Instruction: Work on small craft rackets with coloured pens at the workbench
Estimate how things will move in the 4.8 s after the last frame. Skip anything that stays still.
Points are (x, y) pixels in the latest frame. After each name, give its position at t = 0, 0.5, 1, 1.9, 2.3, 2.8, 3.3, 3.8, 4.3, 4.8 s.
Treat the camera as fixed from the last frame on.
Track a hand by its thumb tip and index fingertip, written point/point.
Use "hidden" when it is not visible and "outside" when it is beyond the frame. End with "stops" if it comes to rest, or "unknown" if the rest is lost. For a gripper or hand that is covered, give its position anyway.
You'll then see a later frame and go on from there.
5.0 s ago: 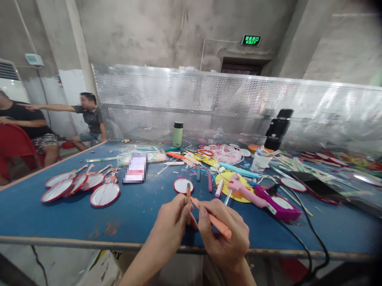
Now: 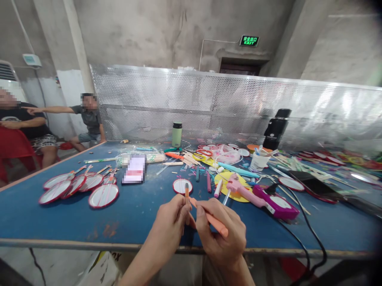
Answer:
orange marker pen: (209, 217) (206, 218) (236, 196) (205, 181) stops
left hand: (191, 203)/(190, 217) (191, 203)/(189, 217) (192, 205)/(192, 209) (196, 207)/(193, 219) (197, 207)/(195, 221) (198, 208)/(193, 222) (196, 209)/(193, 221) (195, 207)/(192, 221) (195, 207)/(192, 220) (196, 208)/(193, 223)
right hand: (200, 207)/(195, 211) (198, 210)/(193, 212) (227, 194)/(222, 186) (199, 179)/(197, 171) (219, 159)/(219, 163) (223, 170)/(224, 176) (224, 171)/(226, 177) (203, 178)/(200, 169) (196, 177)/(195, 173) (215, 187)/(216, 192)

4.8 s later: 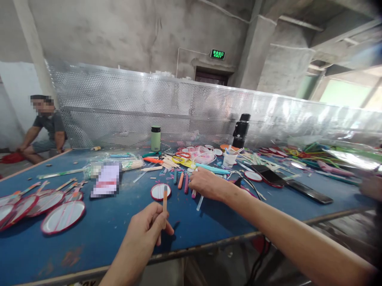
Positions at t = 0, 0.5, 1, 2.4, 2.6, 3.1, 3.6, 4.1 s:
orange marker pen: (181, 180) (181, 180) (177, 184) (203, 177) (183, 181) (178, 184) stops
right hand: (190, 187)/(191, 192) (191, 181)/(189, 185) (174, 186)/(173, 181) (198, 175)/(192, 168) (184, 180)/(182, 183) (189, 173)/(187, 177) (188, 186)/(192, 190) (193, 190)/(188, 189)

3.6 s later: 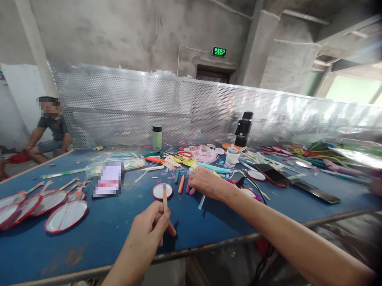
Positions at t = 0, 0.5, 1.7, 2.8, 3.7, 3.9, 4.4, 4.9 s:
white marker pen with pink end: (193, 190) (187, 195) (178, 215) (174, 214) stops
right hand: (190, 186)/(194, 190) (196, 190)/(190, 189) (177, 208)/(171, 211) stops

